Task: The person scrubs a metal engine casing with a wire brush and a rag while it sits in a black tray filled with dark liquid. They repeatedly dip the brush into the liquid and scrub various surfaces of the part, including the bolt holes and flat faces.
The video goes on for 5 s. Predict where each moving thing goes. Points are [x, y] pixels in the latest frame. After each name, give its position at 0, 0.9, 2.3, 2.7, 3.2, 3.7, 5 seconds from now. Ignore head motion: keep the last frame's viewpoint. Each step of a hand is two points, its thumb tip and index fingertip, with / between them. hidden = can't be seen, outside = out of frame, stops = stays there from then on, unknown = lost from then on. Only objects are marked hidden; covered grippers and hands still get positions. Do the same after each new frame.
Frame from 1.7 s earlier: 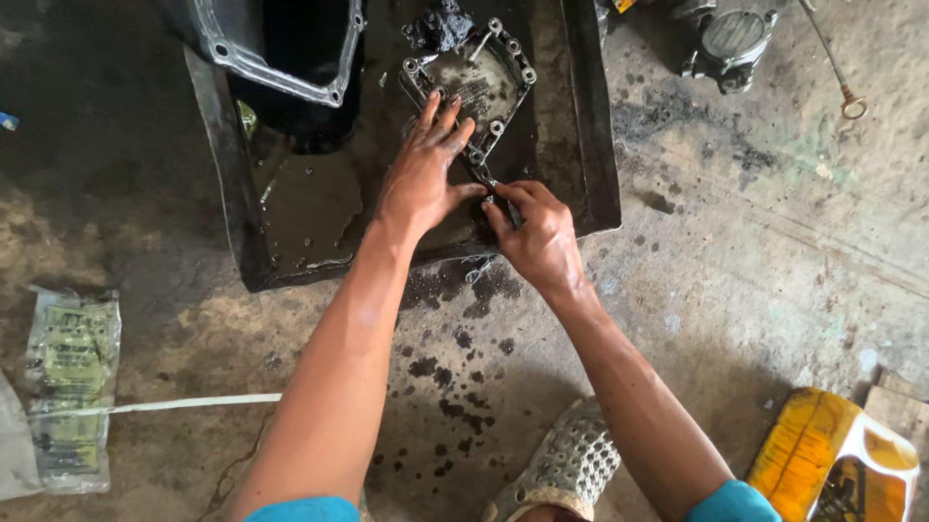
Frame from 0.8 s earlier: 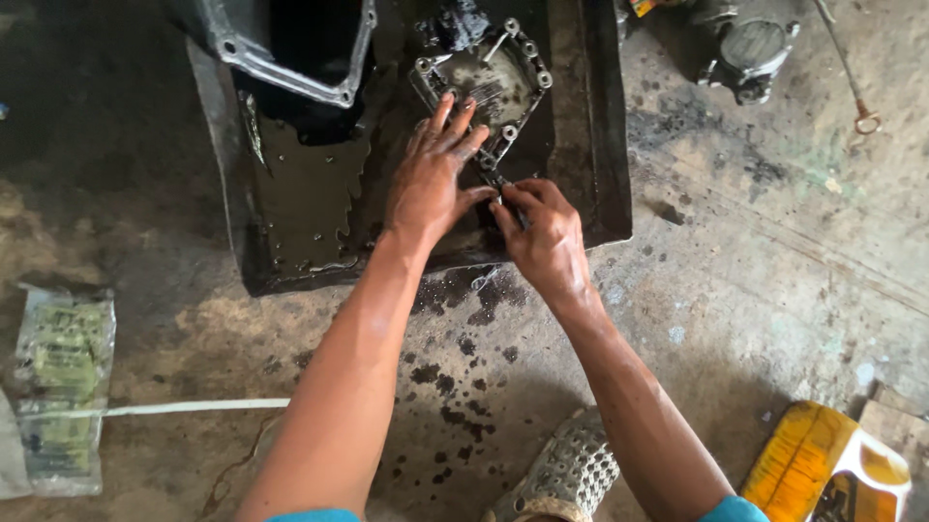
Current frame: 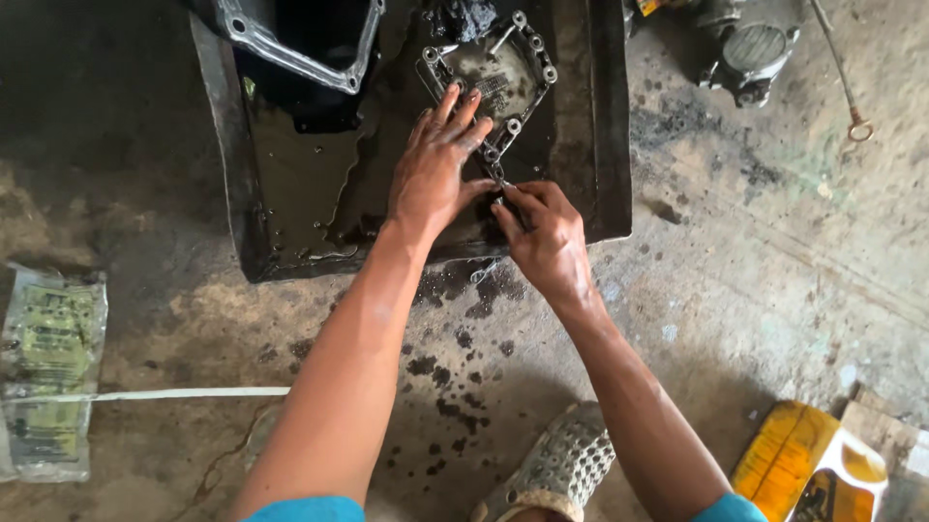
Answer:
small metal engine casing: [489, 84] [490, 86] [452, 87] [454, 87] [454, 91] [456, 90] [451, 97]
small flat wire brush: [508, 200] [504, 195] [523, 189] [523, 184] [525, 184] [526, 183] [534, 162]
left hand: [494, 190]/[492, 121] [487, 189]/[493, 125] [506, 167]/[484, 125] [503, 167]/[486, 131] [503, 170]/[488, 132] stops
right hand: [498, 208]/[509, 190] [489, 201]/[500, 184] [511, 189]/[524, 168] [510, 181]/[522, 162] [512, 178]/[526, 162] [514, 180]/[525, 162] [528, 127]/[528, 144]

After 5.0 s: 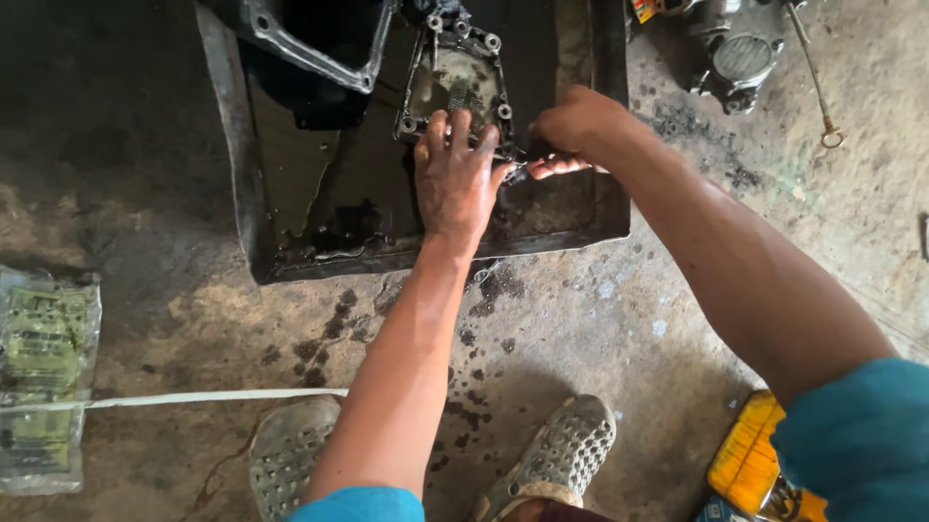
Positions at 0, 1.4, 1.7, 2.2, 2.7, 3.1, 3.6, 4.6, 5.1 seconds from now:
small metal engine casing: [456, 91] [460, 87] [458, 87] [453, 81] [454, 80] [451, 79] [425, 84] [408, 104] [401, 103]
small flat wire brush: [537, 158] [537, 185] [537, 191] [535, 186] [533, 178] [527, 176] [537, 144] hidden hidden
dark oily rag: [433, 7] [433, 7] [433, 7] [433, 7] [433, 7] [433, 7] [433, 7] [515, 54] [517, 76]
left hand: [509, 170]/[491, 130] [510, 171]/[494, 127] [508, 168]/[491, 128] [505, 167]/[487, 126] [502, 164]/[487, 125] [501, 159]/[487, 121] [488, 163]/[463, 122] [485, 154]/[431, 118] [478, 149]/[429, 110]
right hand: [532, 124]/[531, 140] [527, 187]/[530, 161] [530, 194]/[535, 172] [528, 186]/[535, 162] [526, 183]/[532, 159] [520, 177]/[527, 156] [531, 140]/[538, 114] [529, 55]/[527, 36] [518, 97]/[516, 52]

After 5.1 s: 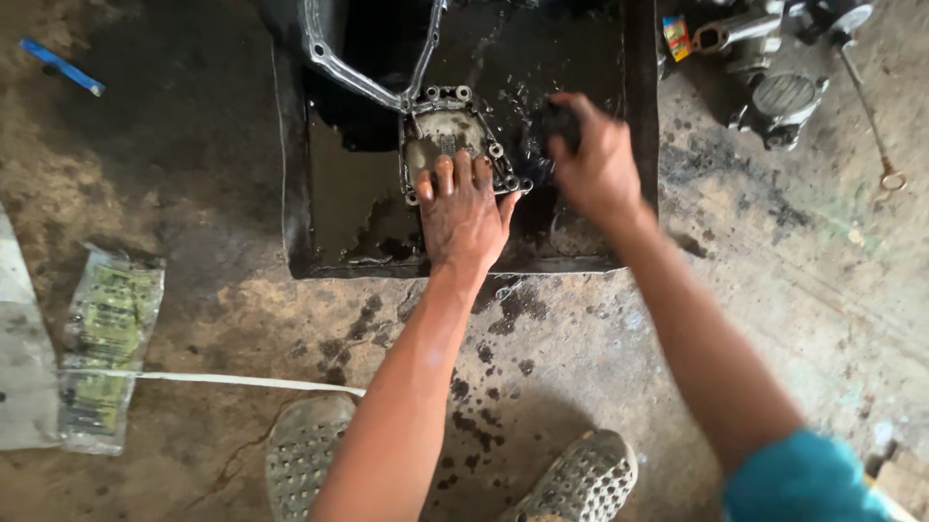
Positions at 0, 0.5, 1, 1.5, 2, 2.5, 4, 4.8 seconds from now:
dark oily rag: [559, 128] [557, 189] [554, 187] [534, 189] [558, 194] [511, 178] [544, 137] [444, 202]
left hand: [518, 192]/[476, 154] [512, 200]/[474, 157] [514, 200]/[478, 157] [513, 200]/[478, 156] [493, 206]/[484, 175] [492, 210]/[476, 175] [455, 208]/[430, 173] [437, 209]/[428, 171]
right hand: [560, 146]/[559, 106] [568, 205]/[563, 174] [552, 204]/[550, 187] [541, 209]/[536, 181] [556, 208]/[560, 174] [515, 193]/[511, 169] [549, 172]/[541, 151] [448, 221]/[446, 193]

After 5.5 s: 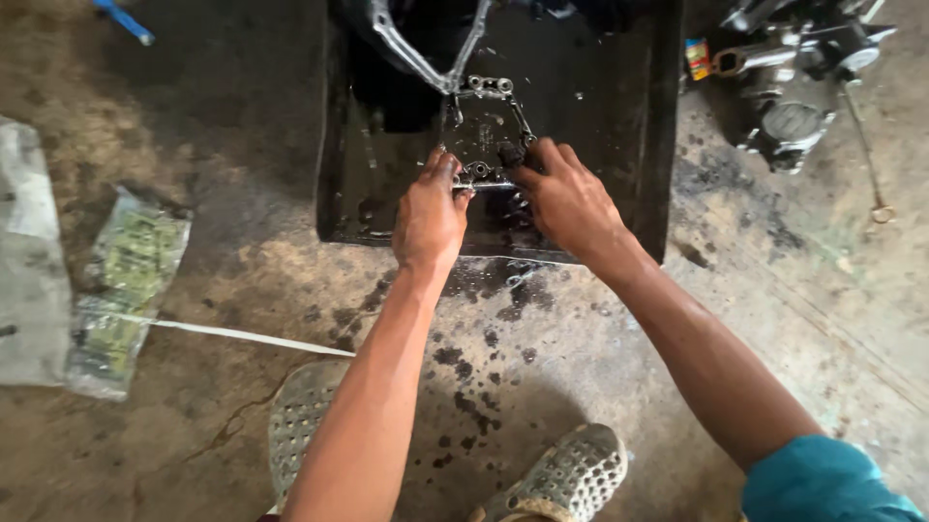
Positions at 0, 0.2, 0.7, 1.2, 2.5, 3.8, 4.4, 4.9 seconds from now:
small metal engine casing: [486, 136] [489, 140] [492, 140] [486, 140] [489, 145] [540, 124] [558, 176] [492, 174]
dark oily rag: [514, 157] [489, 176] [576, 148] [517, 154] [552, 128] [617, 139] [625, 188] [625, 188]
left hand: [468, 193]/[454, 157] [471, 197]/[457, 162] [469, 199]/[457, 165] [475, 192]/[454, 159] [499, 143]/[431, 101] [523, 142]/[531, 83] [556, 171]/[562, 115] [488, 156]/[510, 97]
right hand: [537, 194]/[511, 171] [508, 193]/[498, 165] [580, 178]/[574, 151] [514, 180]/[506, 146] [563, 158]/[549, 123] [595, 135]/[610, 110] [514, 207]/[518, 177] [519, 221]/[528, 189]

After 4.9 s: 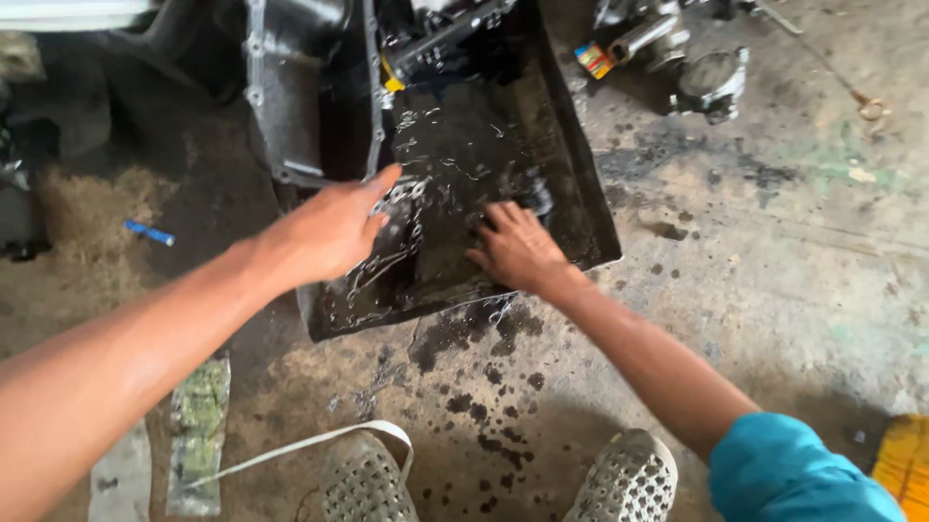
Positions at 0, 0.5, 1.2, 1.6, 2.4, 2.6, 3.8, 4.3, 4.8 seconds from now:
small metal engine casing: [392, 229] [382, 236] [389, 230] [397, 244] [395, 235] [402, 231] [410, 239] [404, 244] [409, 250]
small flat wire brush: hidden hidden [466, 195] [434, 207] [415, 209] [424, 197] [438, 184] [429, 193] [461, 216]
left hand: [377, 218]/[387, 168] [378, 220]/[376, 163] [384, 211]/[369, 160] [383, 239]/[366, 181] [387, 234]/[375, 179] [389, 227]/[379, 175] [391, 222]/[384, 186] [385, 232]/[378, 196] [392, 249]/[371, 197]
right hand: [471, 255]/[477, 225] [451, 243]/[448, 212] [461, 205]/[460, 195] [442, 240]/[431, 193] [398, 222]/[400, 214] [405, 209]/[411, 203] [429, 187]/[424, 189] [418, 203]/[419, 208] [454, 218]/[449, 223]

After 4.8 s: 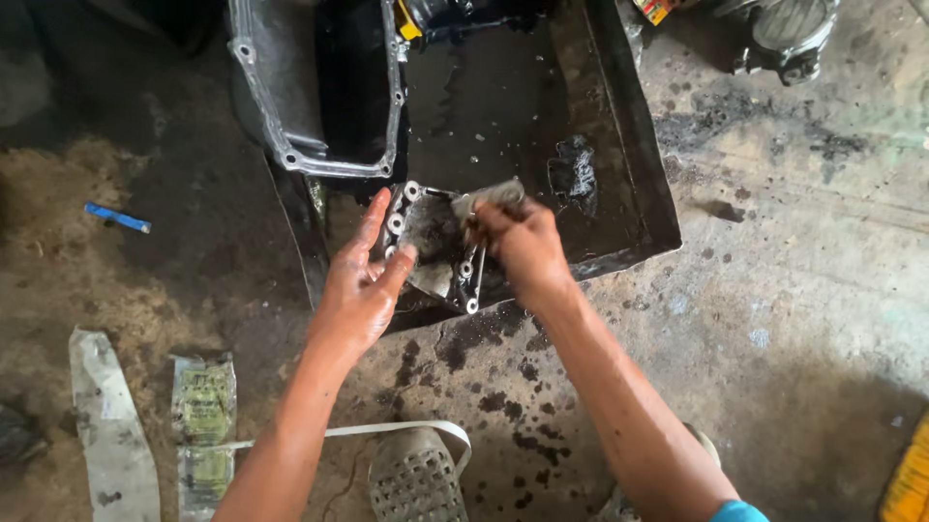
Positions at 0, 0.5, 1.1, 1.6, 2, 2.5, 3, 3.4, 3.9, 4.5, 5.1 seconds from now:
small metal engine casing: [434, 246] [439, 247] [429, 218] [442, 221] [445, 216] [442, 222] [445, 224] [434, 225] [429, 228] [436, 234] [437, 217]
small flat wire brush: [489, 197] [477, 204] [463, 225] [460, 245] [454, 251] [455, 242] [451, 213] [442, 212] [443, 202] [423, 221] [483, 245]
left hand: [415, 249]/[382, 186] [399, 228]/[402, 209] [379, 229]/[385, 217] [404, 218]/[412, 219] [408, 214]/[418, 224] [411, 218]/[419, 232] [403, 214]/[423, 236] [385, 215]/[399, 223] [388, 214]/[400, 223] [389, 214]/[410, 226] [389, 219]/[407, 242]
right hand: [481, 201]/[475, 206] [472, 194]/[469, 199] [466, 224]/[467, 217] [466, 241]/[463, 241] [450, 259]/[454, 249] [453, 238]/[458, 229] [455, 207]/[459, 201] [444, 207]/[439, 210] [441, 193]/[446, 210] [413, 239]/[415, 235] [476, 239]/[476, 249]

